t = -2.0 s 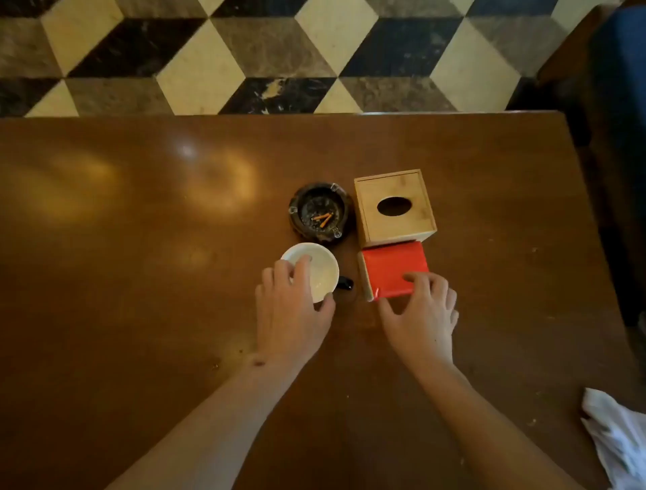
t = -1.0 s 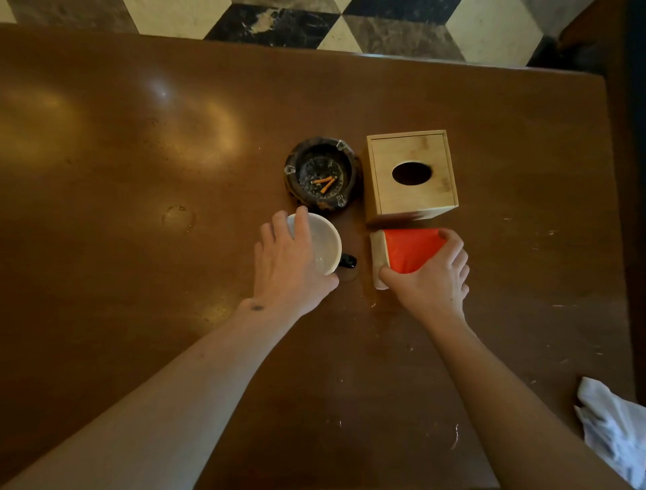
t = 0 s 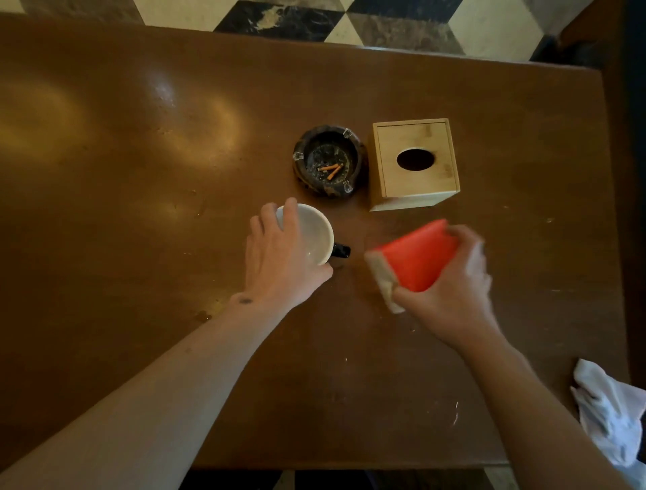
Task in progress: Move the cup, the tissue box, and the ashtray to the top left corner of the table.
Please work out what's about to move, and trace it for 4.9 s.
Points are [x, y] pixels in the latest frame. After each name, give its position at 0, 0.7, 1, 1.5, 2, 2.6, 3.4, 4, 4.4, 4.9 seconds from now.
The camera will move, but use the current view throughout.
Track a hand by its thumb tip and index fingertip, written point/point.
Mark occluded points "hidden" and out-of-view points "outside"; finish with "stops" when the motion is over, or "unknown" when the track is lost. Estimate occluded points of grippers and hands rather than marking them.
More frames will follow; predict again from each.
black mug with white interior: [305, 236] [117, 245] outside outside stops
red tissue pack: [414, 261] [199, 223] outside outside stops
dark round ashtray: [329, 162] [329, 162] [329, 162] [329, 162] [329, 162] [329, 162] [327, 160] [88, 199] outside outside
wooden tissue box: [414, 163] [414, 163] [414, 163] [414, 163] [414, 163] [414, 163] [413, 166] [257, 136] [6, 183] outside
left hand: [329, 267]/[292, 199] [148, 267]/[68, 209] outside outside outside [289, 208]/[214, 112] [350, 195]/[345, 125] [150, 206]/[54, 152] outside outside
right hand: [393, 285]/[452, 220] [132, 262]/[197, 183] outside outside outside [357, 180]/[413, 138] [375, 183]/[432, 132] [207, 172]/[253, 101] outside outside

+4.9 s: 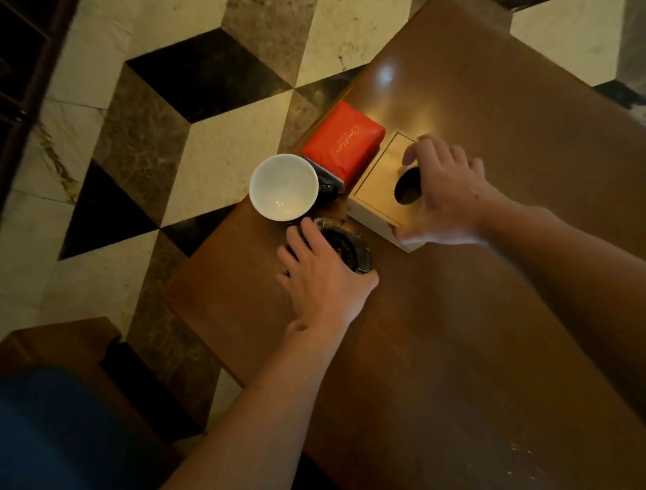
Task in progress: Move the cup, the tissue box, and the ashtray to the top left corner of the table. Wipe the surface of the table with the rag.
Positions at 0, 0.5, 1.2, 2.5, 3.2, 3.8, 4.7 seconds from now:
wooden tissue box: [402, 189] [394, 176] hidden hidden hidden hidden hidden
left hand: [375, 271]/[308, 217] [376, 262]/[299, 218] outside outside outside outside outside
right hand: [394, 241]/[402, 165] [383, 223]/[396, 135] outside outside outside outside outside

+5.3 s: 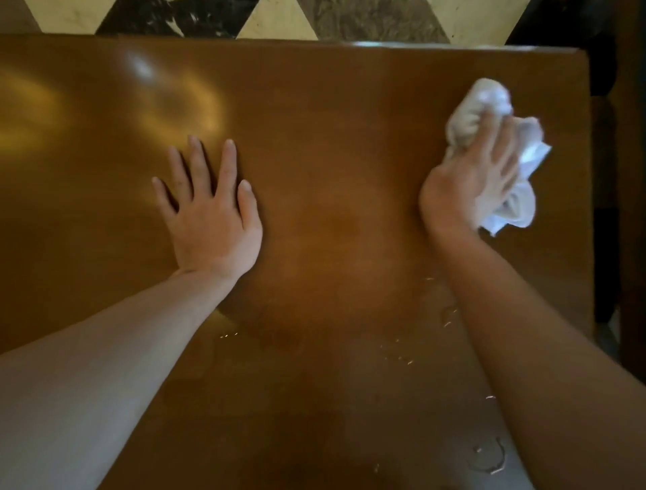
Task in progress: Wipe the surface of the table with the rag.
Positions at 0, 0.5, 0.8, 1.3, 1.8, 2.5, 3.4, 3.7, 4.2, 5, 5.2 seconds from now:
white rag: [497, 157] [311, 207] [389, 224] [529, 287] [262, 260] [530, 338] [359, 347] [270, 326] [317, 345] [496, 450] [390, 455]
left hand: [245, 180]/[223, 141] [244, 180]/[223, 139] [262, 181]/[226, 142] [242, 177]/[226, 142] [184, 227]/[200, 190] [189, 347]/[192, 295] [136, 401]/[140, 341] [132, 402]/[140, 342] [128, 409]/[137, 343] [154, 462]/[133, 416] [172, 478]/[147, 431]
right hand: [453, 158]/[495, 106] [297, 247]/[271, 198] [380, 255]/[352, 223] [494, 281]/[543, 246] [230, 292]/[225, 224] [498, 351]/[502, 306] [326, 350]/[356, 302] [261, 350]/[226, 308] [322, 367]/[280, 357] [449, 432]/[501, 403] [343, 454]/[385, 409]

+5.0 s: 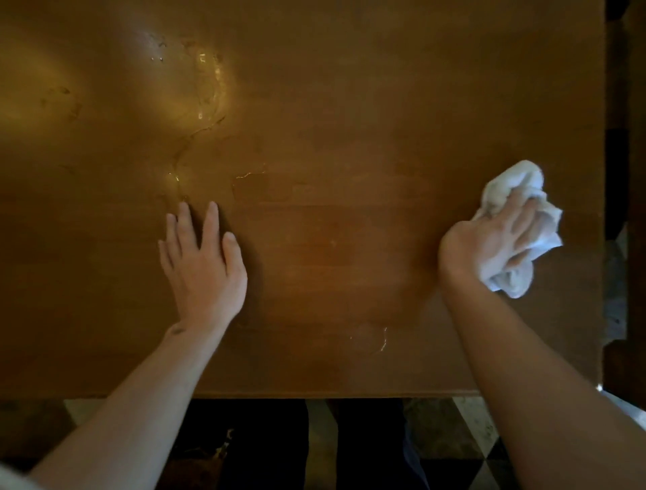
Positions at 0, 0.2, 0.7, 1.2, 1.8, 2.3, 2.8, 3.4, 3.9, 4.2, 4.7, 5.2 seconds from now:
white rag: [518, 227] [426, 232] [352, 267] [580, 298] [317, 293] [545, 329] [379, 356] [138, 332] [345, 312] [216, 340] outside [80, 333]
left hand: [227, 233]/[206, 206] [241, 251]/[216, 222] [249, 260]/[222, 229] [260, 262]/[226, 231] [250, 265]/[227, 233] [260, 300]/[242, 265] [192, 327]/[181, 290] [58, 345]/[61, 309] [70, 321]/[58, 290] [40, 333]/[45, 298] outside outside
right hand: [476, 224]/[523, 187] [384, 241]/[421, 195] [353, 302]/[320, 273] [552, 302]/[572, 267] [291, 333]/[281, 287] [522, 351]/[517, 312] [335, 362]/[365, 324] [145, 374]/[96, 355] [318, 325]/[333, 281] [186, 342]/[214, 305] outside [68, 359]/[62, 312]

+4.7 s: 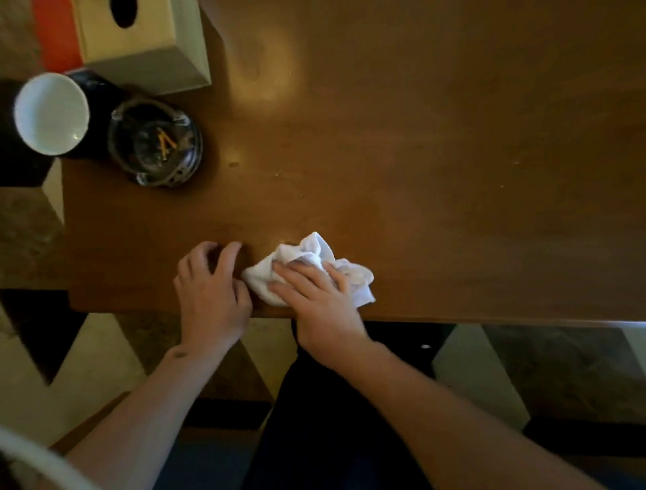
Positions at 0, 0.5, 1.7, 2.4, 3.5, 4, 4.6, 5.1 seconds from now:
white rag: [309, 273] [464, 256] [136, 246] [228, 206] [321, 200] [430, 101] [339, 128] outside
left hand: [236, 281]/[234, 251] [267, 278]/[255, 248] [89, 287]/[85, 253] [181, 269]/[181, 236] [271, 240]/[259, 198] [300, 191]/[269, 156] [291, 201]/[265, 168] [307, 115]/[281, 82]
right hand: [304, 315]/[277, 290] [438, 283]/[430, 238] [105, 273]/[106, 229] [236, 237]/[208, 209] [323, 244]/[292, 205] [393, 125]/[438, 58] [343, 168]/[313, 132] [354, 14]/outside

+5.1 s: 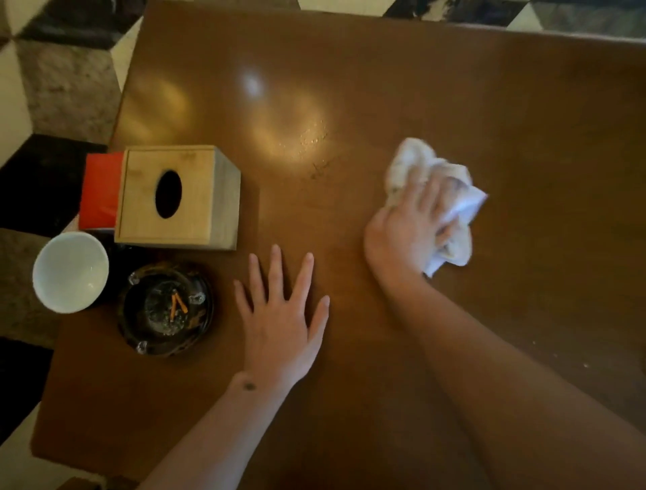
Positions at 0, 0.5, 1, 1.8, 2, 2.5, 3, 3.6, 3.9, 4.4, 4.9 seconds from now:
white rag: [434, 202] [380, 184] [378, 123] [477, 45] [564, 83] [452, 195] [475, 462] [584, 249] [581, 126] [573, 320] outside
left hand: [323, 297]/[304, 256] [325, 288]/[307, 247] [337, 235]/[322, 200] [338, 238]/[321, 203] [344, 247]/[326, 211] [336, 232]/[319, 197] [404, 450]/[391, 400] [500, 330]/[480, 284] [497, 315]/[476, 269] [503, 396]/[482, 350] outside/[559, 431]
right hand: [385, 212]/[410, 166] [376, 224]/[348, 192] [349, 145]/[355, 91] [457, 67]/[461, 32] [534, 94]/[548, 60] [430, 222]/[430, 178] outside/[449, 446] [563, 285]/[558, 242] [568, 144]/[558, 102] [548, 365]/[548, 315] outside/[631, 486]

